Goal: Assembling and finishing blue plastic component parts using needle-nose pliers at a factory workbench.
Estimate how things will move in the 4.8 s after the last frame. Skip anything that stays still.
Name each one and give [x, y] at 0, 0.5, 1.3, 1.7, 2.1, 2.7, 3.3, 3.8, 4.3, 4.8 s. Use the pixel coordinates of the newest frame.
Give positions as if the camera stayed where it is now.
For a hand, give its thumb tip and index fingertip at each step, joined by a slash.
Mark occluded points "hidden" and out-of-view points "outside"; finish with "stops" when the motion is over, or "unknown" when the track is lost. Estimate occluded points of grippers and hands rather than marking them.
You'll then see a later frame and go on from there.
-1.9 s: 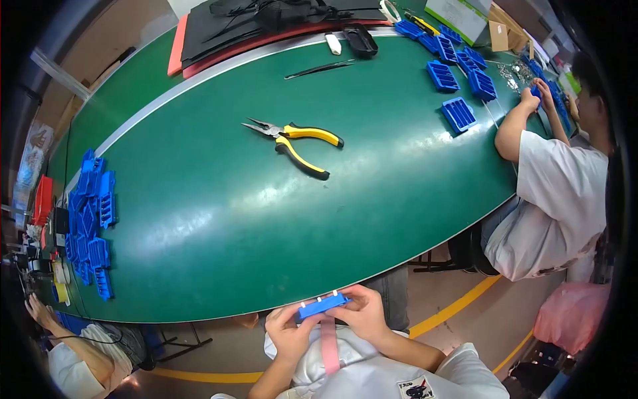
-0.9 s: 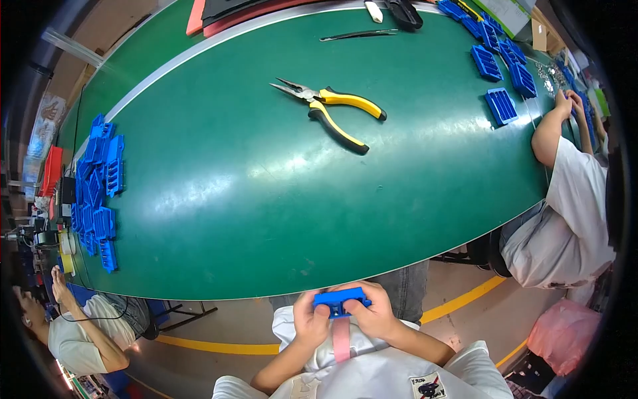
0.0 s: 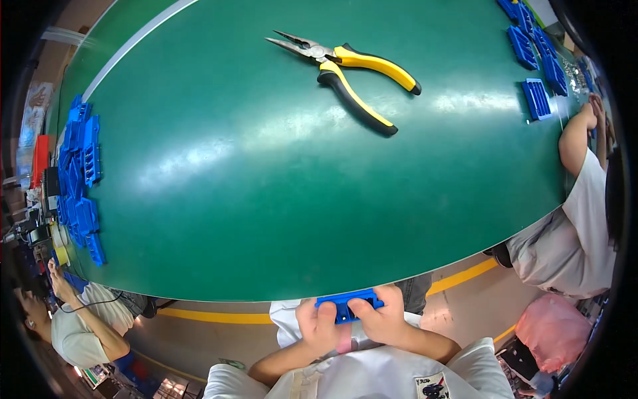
blue plastic battery holder: [348, 304] [349, 304] [336, 288] [336, 291] [353, 315] [191, 75] [186, 93] [194, 95] [194, 98] [188, 90]
yellow and black needle-nose pliers: [341, 68] [341, 68] [341, 68] [341, 68] [341, 68] [334, 52] [291, 108] [295, 110] [293, 120] [353, 62]
left hand: [324, 304]/[339, 290] [333, 300]/[345, 292] [332, 299]/[298, 260] [329, 314]/[312, 262] [347, 341]/[306, 296] [222, 75]/[208, 41] [203, 83]/[183, 55] [209, 88]/[192, 58] [206, 88]/[192, 61] [199, 83]/[188, 64]
right hand: [348, 301]/[345, 287] [350, 296]/[345, 293] [334, 299]/[340, 266] [334, 306]/[336, 269] [343, 330]/[341, 298] [334, 80]/[357, 60] [305, 130]/[308, 120] [303, 133]/[313, 128] [296, 145]/[313, 153] [350, 91]/[369, 87]

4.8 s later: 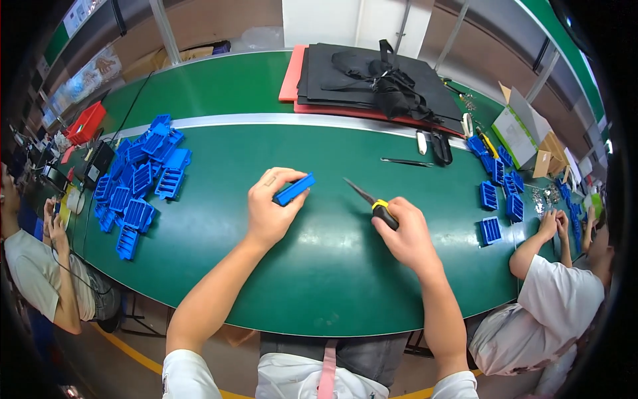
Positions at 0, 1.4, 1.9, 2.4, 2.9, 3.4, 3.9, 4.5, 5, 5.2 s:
blue plastic battery holder: [294, 190] [338, 350] [336, 353] [339, 350] [339, 354] [340, 365] [339, 364] [338, 368] stops
left hand: [301, 189]/[302, 176] [334, 355]/[322, 328] [328, 361]/[326, 342] [330, 354]/[333, 344] [327, 356]/[331, 349] [327, 356]/[336, 362] [325, 355]/[332, 358] [332, 370]/[334, 352] [331, 374]/[323, 351] [327, 374]/[322, 356]
right hand: [374, 223]/[383, 223] [334, 360]/[338, 336] [337, 360]/[334, 347] [340, 350]/[338, 341] [342, 351]/[340, 344] [345, 359]/[338, 360] [344, 356]/[335, 358] [337, 376]/[341, 356] [339, 373]/[352, 353] [337, 370]/[347, 357]

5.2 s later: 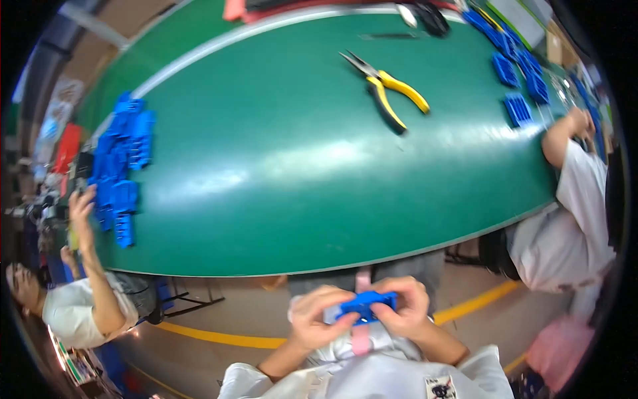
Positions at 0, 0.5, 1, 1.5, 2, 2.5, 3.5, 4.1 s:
blue plastic battery holder: [366, 305] [325, 285] [121, 178] hidden hidden hidden hidden hidden
yellow and black needle-nose pliers: [382, 84] [382, 84] [386, 86] [363, 71] [355, 66] [351, 78] [340, 113] hidden
blue plastic battery holder: [517, 110] [517, 110] [517, 110] [517, 110] [519, 120] [412, 49] [268, 96] [268, 97]
left hand: [359, 314]/[349, 294] [308, 286]/[299, 268] [112, 179]/[110, 182] [198, 76]/[198, 53] [515, 140]/[518, 105] [428, 69]/[424, 36] [284, 95]/[278, 74] [282, 95]/[276, 74]
right hand: [370, 308]/[380, 290] [374, 293]/[378, 244] [391, 128]/[407, 105] [355, 87]/[371, 80] [356, 80]/[365, 79] [380, 77]/[385, 77] [351, 130]/[352, 142] unknown

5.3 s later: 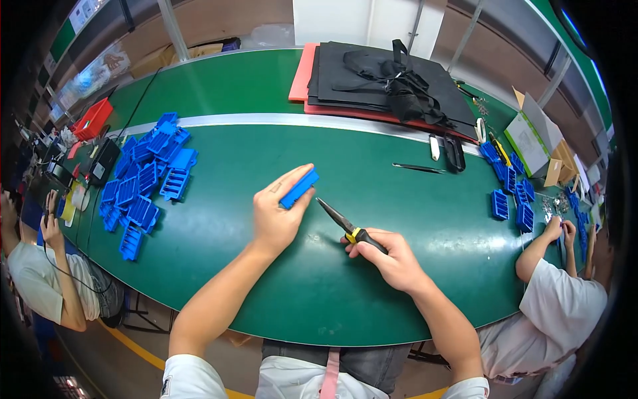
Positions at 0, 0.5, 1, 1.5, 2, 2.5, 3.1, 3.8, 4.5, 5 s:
yellow and black needle-nose pliers: [356, 234] [348, 240] [349, 241] [346, 244] [351, 236] [351, 236] [350, 235] [358, 228] stops
left hand: [310, 192]/[310, 169] [317, 195]/[317, 172] [318, 195]/[318, 173] [312, 195]/[312, 174] [299, 198]/[306, 166] [289, 193]/[304, 160] [274, 186]/[290, 172] [294, 192]/[296, 174] [307, 198]/[316, 171] [300, 197]/[319, 172]

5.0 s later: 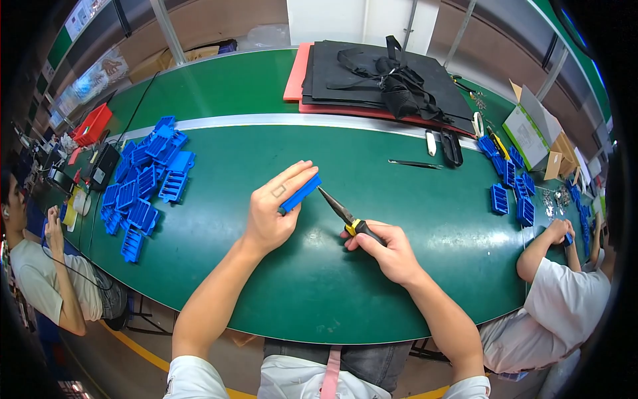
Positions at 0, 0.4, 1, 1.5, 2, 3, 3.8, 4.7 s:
yellow and black needle-nose pliers: [356, 225] [355, 228] [352, 232] [350, 235] [347, 237] [342, 244] [348, 248] [385, 208]
blue plastic battery holder: [300, 194] [301, 197] [299, 195] [301, 196] [301, 195] [300, 194] [268, 172] [355, 372]
left hand: [296, 195]/[313, 170] [299, 195]/[313, 175] [303, 194]/[309, 171] [310, 197]/[314, 176] [312, 196]/[312, 175] [311, 192]/[309, 172] [278, 176]/[274, 160] [340, 379]/[365, 356]
right hand: [358, 238]/[351, 246] [356, 240]/[354, 251] [358, 241]/[347, 245] [354, 245]/[344, 246] [350, 248]/[353, 261] [345, 255]/[339, 254] [351, 256]/[360, 268] [353, 357]/[325, 339]

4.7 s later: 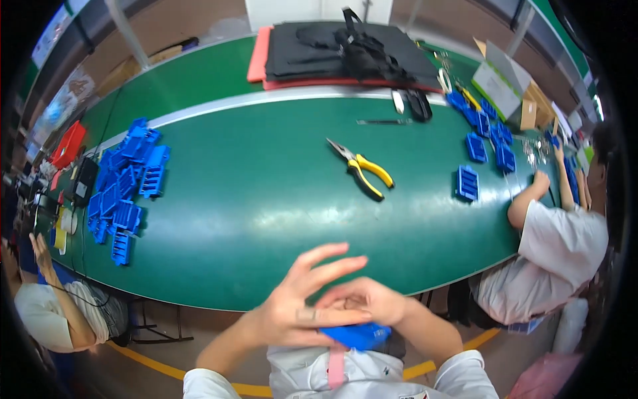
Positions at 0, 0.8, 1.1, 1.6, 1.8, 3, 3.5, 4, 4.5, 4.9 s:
blue plastic battery holder: [357, 334] [335, 324] [336, 325] [340, 324] [339, 323] [340, 328] [341, 328] [351, 326] [388, 333] [416, 244]
left hand: [343, 344]/[363, 313] [321, 329]/[314, 317] [329, 331]/[315, 311] [334, 325]/[325, 306] [333, 322]/[326, 306] [318, 330]/[322, 323] [321, 332]/[315, 314] [340, 343]/[330, 318] [360, 345]/[355, 316] [365, 194]/[352, 180]
right hand: [351, 318]/[320, 306] [345, 330]/[352, 306] [340, 333]/[336, 311] [339, 337]/[337, 312] [338, 331]/[337, 309] [334, 331]/[336, 319] [333, 333]/[337, 318] [344, 331]/[357, 305] [372, 345]/[388, 309] [403, 262]/[424, 217]

